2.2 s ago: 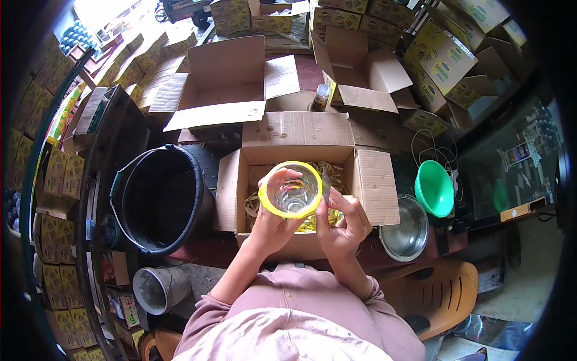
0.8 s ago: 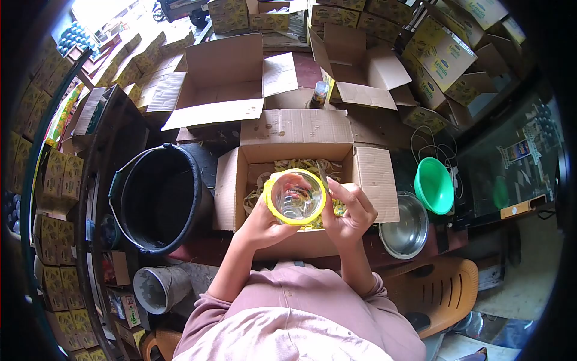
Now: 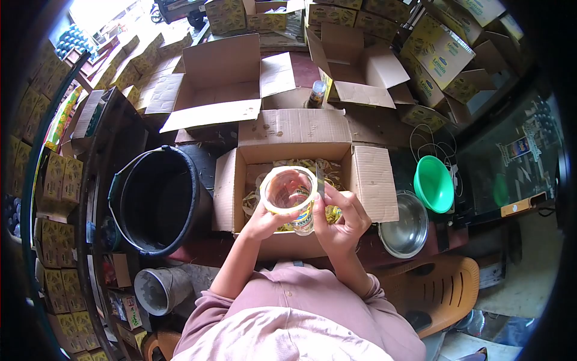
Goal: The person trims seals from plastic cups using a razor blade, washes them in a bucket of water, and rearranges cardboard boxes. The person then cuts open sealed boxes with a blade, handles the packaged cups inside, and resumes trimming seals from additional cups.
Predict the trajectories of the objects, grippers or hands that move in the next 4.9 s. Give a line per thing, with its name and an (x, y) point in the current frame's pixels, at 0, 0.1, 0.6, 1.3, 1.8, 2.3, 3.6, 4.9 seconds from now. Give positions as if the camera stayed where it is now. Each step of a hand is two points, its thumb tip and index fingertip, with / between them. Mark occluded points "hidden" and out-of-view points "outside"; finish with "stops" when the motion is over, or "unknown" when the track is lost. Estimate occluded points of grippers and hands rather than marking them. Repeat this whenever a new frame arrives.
metal razor blade: (320, 180) (320, 181) (320, 174) (325, 173) (330, 178) (329, 180) (329, 177) (334, 179)
left hand: (300, 216)/(296, 170) (301, 217)/(295, 172) (303, 219)/(297, 178) (302, 216)/(299, 175) (313, 211)/(301, 170) (314, 214)/(304, 175) (314, 219)/(306, 176) (310, 218)/(308, 177)
right hand: (319, 198)/(324, 184) (320, 197)/(325, 184) (322, 192)/(325, 179) (324, 193)/(331, 178) (328, 195)/(334, 182) (328, 198)/(333, 186) (329, 195)/(335, 183) (334, 196)/(338, 184)

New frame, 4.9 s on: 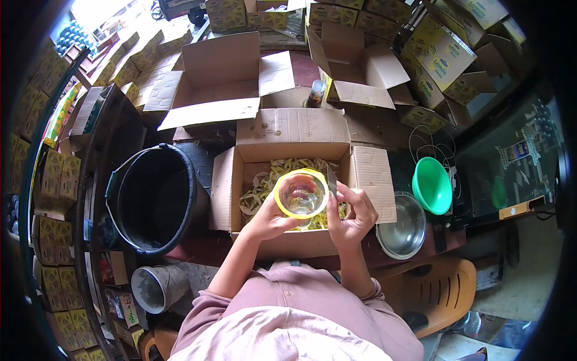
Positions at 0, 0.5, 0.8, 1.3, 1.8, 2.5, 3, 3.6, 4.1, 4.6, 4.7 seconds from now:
stack of clear plastic cups with yellow rims: (301, 194) (302, 197) (303, 198) (299, 192) (300, 194) (303, 194) (303, 199) (299, 207) (298, 190) stops
metal razor blade: (332, 180) (326, 177) (326, 175) (327, 185) (330, 189) (332, 186) (328, 184) (321, 185) (326, 187) (327, 182) (328, 182)
left hand: (307, 219)/(306, 177) (303, 222)/(309, 183) (311, 223)/(310, 180) (313, 218)/(304, 177) (313, 219)/(305, 178) (313, 221)/(306, 178) (311, 225)/(309, 184) (306, 232)/(309, 189) (308, 214)/(298, 176) stops

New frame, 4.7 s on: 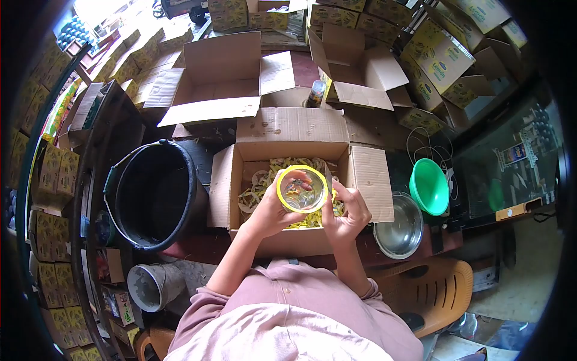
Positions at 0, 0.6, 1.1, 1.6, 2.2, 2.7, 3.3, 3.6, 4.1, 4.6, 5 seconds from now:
stack of clear plastic cups with yellow rims: (301, 189) (300, 187) (305, 191) (305, 191) (302, 193) (307, 203) (305, 188) (307, 190) (304, 190) (303, 188) (307, 197)
left hand: (309, 211)/(303, 174) (307, 210)/(300, 173) (309, 213)/(306, 177) (309, 212)/(308, 179) (315, 217)/(308, 179) (311, 230)/(311, 185) (315, 206)/(307, 169) (316, 211)/(307, 174) (313, 207)/(303, 173) (314, 206)/(300, 173) (314, 219)/(299, 181)

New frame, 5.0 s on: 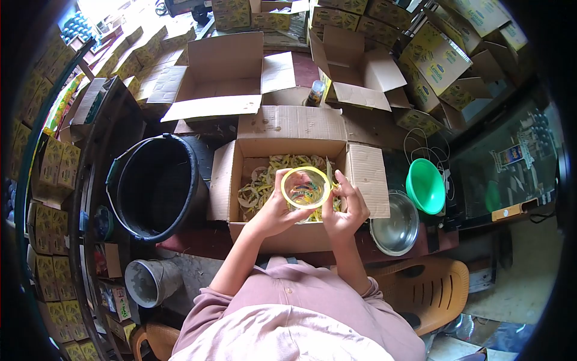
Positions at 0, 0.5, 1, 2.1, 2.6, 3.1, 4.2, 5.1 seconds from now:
stack of clear plastic cups with yellow rims: (306, 189) (289, 183) (279, 196) (312, 187) (314, 180) stops
metal razor blade: (330, 173) (317, 178) (305, 184) (340, 179) (346, 158) (338, 173) (341, 162) (340, 159)
left hand: (312, 210)/(298, 173) (296, 207)/(290, 166) (284, 219)/(289, 181) (330, 206)/(317, 169) (326, 201)/(321, 158) (325, 201)/(316, 159) (325, 207)/(325, 166) (322, 203)/(321, 164)
right hand: (332, 191)/(338, 172) (317, 196)/(327, 176) (308, 200)/(314, 174) (340, 196)/(349, 174) (346, 176)/(358, 155) (338, 189)/(350, 171) (343, 180)/(352, 161) (341, 179)/(352, 158)

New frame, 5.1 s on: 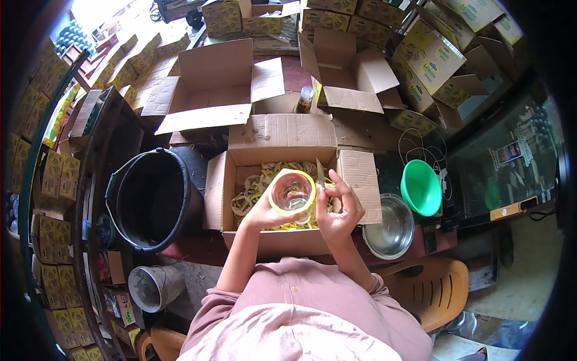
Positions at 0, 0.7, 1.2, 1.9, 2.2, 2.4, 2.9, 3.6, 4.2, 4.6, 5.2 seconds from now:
stack of clear plastic cups with yellow rims: (293, 193) (288, 184) (290, 184) (283, 184) (283, 181) (284, 179) (287, 178) (287, 179) (291, 181) (287, 184) (285, 180)
left hand: (304, 216)/(302, 178) (301, 206)/(297, 169) (302, 205)/(297, 169) (290, 202)/(286, 166) (290, 203)/(281, 160) (292, 201)/(281, 160) (299, 199)/(278, 159) (301, 201)/(281, 161) (308, 200)/(283, 163) (307, 206)/(283, 163) (300, 196)/(276, 162)
right hand: (322, 192)/(331, 172) (313, 190)/(319, 170) (315, 190)/(315, 173) (318, 184)/(322, 160) (320, 185)/(324, 167) (314, 192)/(318, 179) (311, 190)/(315, 180) (317, 188)/(322, 177) (316, 183)/(319, 170) (320, 182)/(325, 169) (312, 190)/(317, 179)

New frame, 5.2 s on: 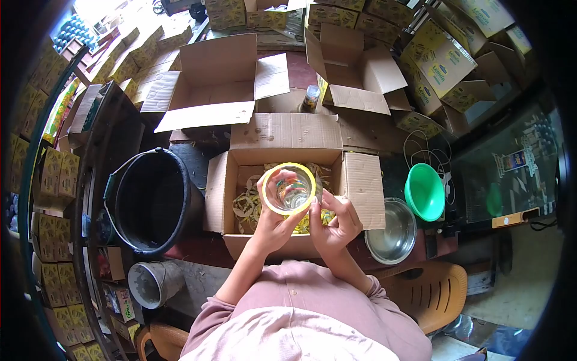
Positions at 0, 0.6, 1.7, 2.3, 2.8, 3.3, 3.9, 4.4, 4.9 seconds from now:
stack of clear plastic cups with yellow rims: (289, 190) (295, 197) (301, 205) (255, 193) (261, 201) (284, 215) (287, 225) (278, 230) (273, 234)
metal razor blade: (318, 189) (319, 177) (321, 182) (299, 199) (331, 198) (381, 217) (384, 221) (387, 221) hidden
left hand: (304, 207)/(281, 171) (307, 218)/(290, 177) (311, 228)/(298, 182) (274, 208)/(251, 172) (274, 210)/(253, 177) (293, 222)/(279, 193) (296, 231)/(282, 203) (289, 236)/(274, 210) (285, 241)/(268, 212)
right hand: (317, 202)/(324, 192) (319, 192)/(324, 180) (323, 195)/(326, 183) (307, 209)/(316, 173) (342, 202)/(348, 184) (379, 224)/(387, 216) (384, 227)/(391, 218) (390, 228)/(396, 218) (376, 227)/(378, 218)

